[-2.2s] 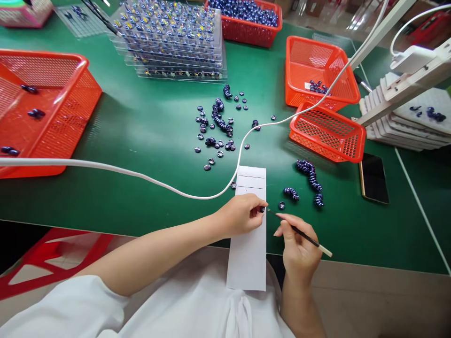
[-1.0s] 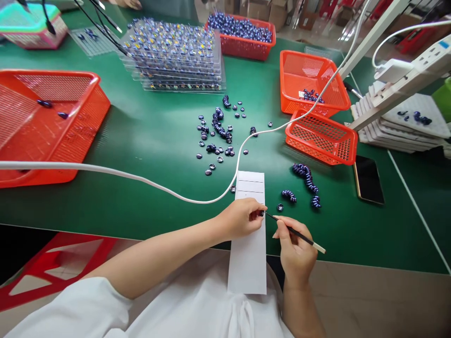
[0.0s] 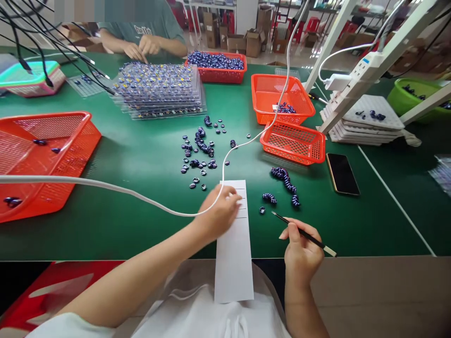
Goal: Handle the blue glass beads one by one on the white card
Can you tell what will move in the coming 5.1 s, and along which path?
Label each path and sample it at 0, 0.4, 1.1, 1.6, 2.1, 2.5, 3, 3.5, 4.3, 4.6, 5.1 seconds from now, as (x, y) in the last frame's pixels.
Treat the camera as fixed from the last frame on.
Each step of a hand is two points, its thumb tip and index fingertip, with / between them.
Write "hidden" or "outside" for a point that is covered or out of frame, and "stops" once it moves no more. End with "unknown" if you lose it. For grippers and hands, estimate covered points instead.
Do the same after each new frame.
black tweezers with a pale end: (304, 234) (306, 236) (253, 237) (273, 228) (269, 227) (270, 228) (268, 228) (271, 229) (287, 225) (286, 226) (293, 226)
white lined card: (234, 240) (234, 240) (232, 238) (245, 233) (245, 233) (243, 231) (242, 231) (240, 231) (239, 222) stops
blue glass bead: (262, 211) (263, 211) (218, 209) (228, 210) hidden hidden hidden hidden (241, 209) stops
left hand: (239, 204)/(240, 200) (263, 211)/(260, 213) (220, 214)/(223, 207) (229, 215)/(236, 213) (228, 227)/(234, 228) (229, 227)/(234, 228) (229, 227)/(234, 229) (226, 227)/(235, 229) (247, 212)/(246, 214) (245, 212)/(249, 212) (243, 211)/(247, 214)
right hand: (293, 224)/(293, 223) (293, 227)/(294, 225) (241, 240)/(239, 236) (257, 225)/(260, 223) (254, 226)/(256, 227) (256, 226)/(257, 227) (253, 225)/(255, 227) (257, 226)/(259, 226) (280, 218)/(276, 221) stops

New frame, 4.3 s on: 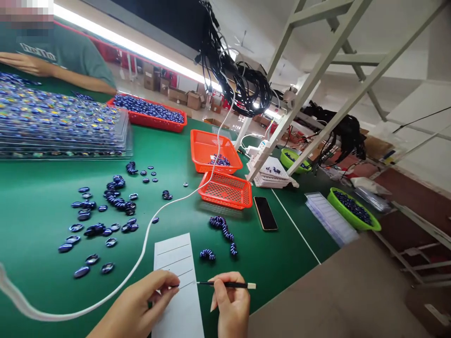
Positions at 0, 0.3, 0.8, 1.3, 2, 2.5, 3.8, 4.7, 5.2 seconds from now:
black tweezers with a pale end: (227, 284) (225, 286) (232, 283) (230, 285) (226, 288) (224, 290) (218, 294) stops
blue glass bead: (171, 286) (174, 288) (176, 287) (178, 286) (179, 288) stops
left hand: (180, 287)/(178, 290) (176, 288)/(182, 285) (174, 287)/(179, 290) (177, 296)/(179, 285) (176, 298)/(183, 284) stops
right hand: (219, 278)/(216, 283) (218, 278)/(215, 284) (219, 280)/(219, 283) (213, 282)/(215, 282) (211, 288)/(214, 286) (208, 288)/(210, 286) (201, 295)/(203, 290) (199, 299)/(200, 291) (201, 293)/(202, 290)

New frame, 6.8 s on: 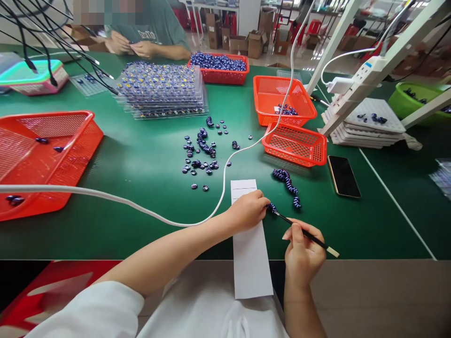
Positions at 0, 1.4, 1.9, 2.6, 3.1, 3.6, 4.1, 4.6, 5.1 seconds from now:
black tweezers with a pale end: (307, 234) (269, 227) (269, 226) (294, 227) (294, 228) (293, 229) (293, 229) (292, 229) (289, 230)
blue glass bead: (268, 206) hidden hidden (235, 218) (250, 215) (246, 215) (248, 216) (245, 217) (250, 218)
left hand: (264, 208)/(269, 205) (226, 227)/(238, 229) (226, 227)/(238, 229) (238, 223)/(238, 220) (252, 220)/(253, 214) (250, 219)/(253, 217) (252, 223)/(251, 218) (252, 222)/(253, 222) (248, 223)/(254, 214)
right hand: (297, 224)/(298, 224) (255, 223)/(258, 225) (254, 224)/(258, 225) (282, 221)/(285, 222) (282, 221)/(285, 222) (279, 222)/(282, 223) (281, 222)/(283, 223) (280, 222)/(282, 224) (275, 222)/(276, 223)

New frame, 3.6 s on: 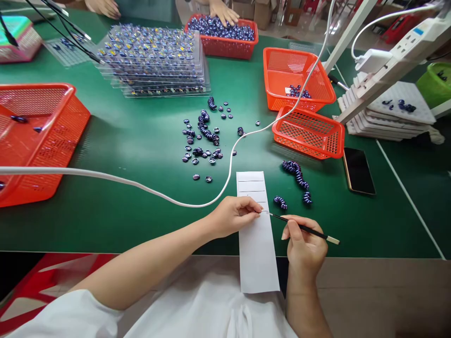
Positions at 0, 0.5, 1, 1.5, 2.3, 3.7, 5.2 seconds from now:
black tweezers with a pale end: (305, 228) (306, 229) (305, 229) (301, 229) (294, 229) (295, 233) (296, 236)
right hand: (291, 220)/(293, 221) (292, 220)/(294, 222) (291, 220)/(293, 222) (286, 221)/(287, 221) (278, 222)/(278, 220) (279, 226)/(280, 223) (277, 227)/(277, 224)

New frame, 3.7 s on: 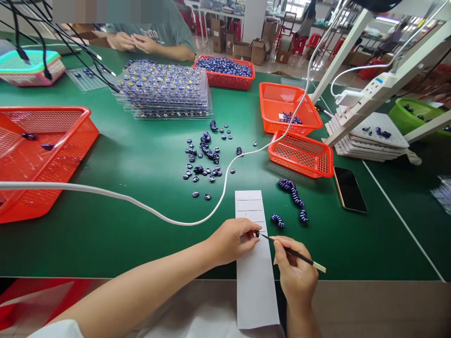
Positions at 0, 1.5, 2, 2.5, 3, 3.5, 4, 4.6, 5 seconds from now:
black tweezers with a pale end: (293, 253) (294, 255) (290, 253) (285, 250) (290, 244) (289, 247) (290, 246) (320, 252) (326, 254)
blue glass bead: (256, 233) (256, 234) (253, 230) (251, 226) (254, 231) (254, 232) (255, 233) hidden hidden

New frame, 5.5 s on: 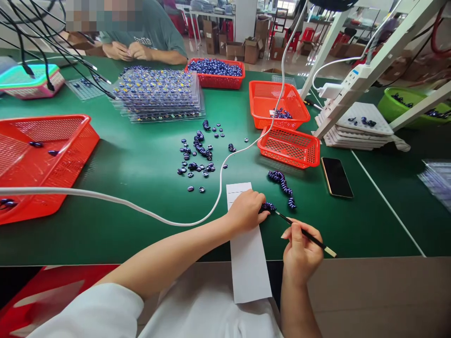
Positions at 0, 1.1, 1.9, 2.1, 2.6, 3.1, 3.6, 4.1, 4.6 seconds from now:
black tweezers with a pale end: (305, 233) (266, 227) (264, 227) (265, 226) (288, 228) (288, 229) (284, 229) stops
blue glass bead: (264, 207) hidden hidden hidden (241, 217) (247, 216) (247, 218) stops
left hand: (267, 212)/(263, 206) (224, 228)/(234, 230) (224, 230)/(234, 232) (224, 229)/(234, 230) (242, 221)/(242, 220) (248, 222)/(247, 219) (247, 224)/(252, 217) stops
right hand: (296, 224)/(297, 225) (252, 225)/(255, 226) (250, 225)/(253, 226) (252, 225)/(255, 226) (278, 220)/(282, 222) (275, 223)/(278, 223) (270, 223)/(273, 224) (267, 223)/(269, 223) (267, 222)/(269, 223)

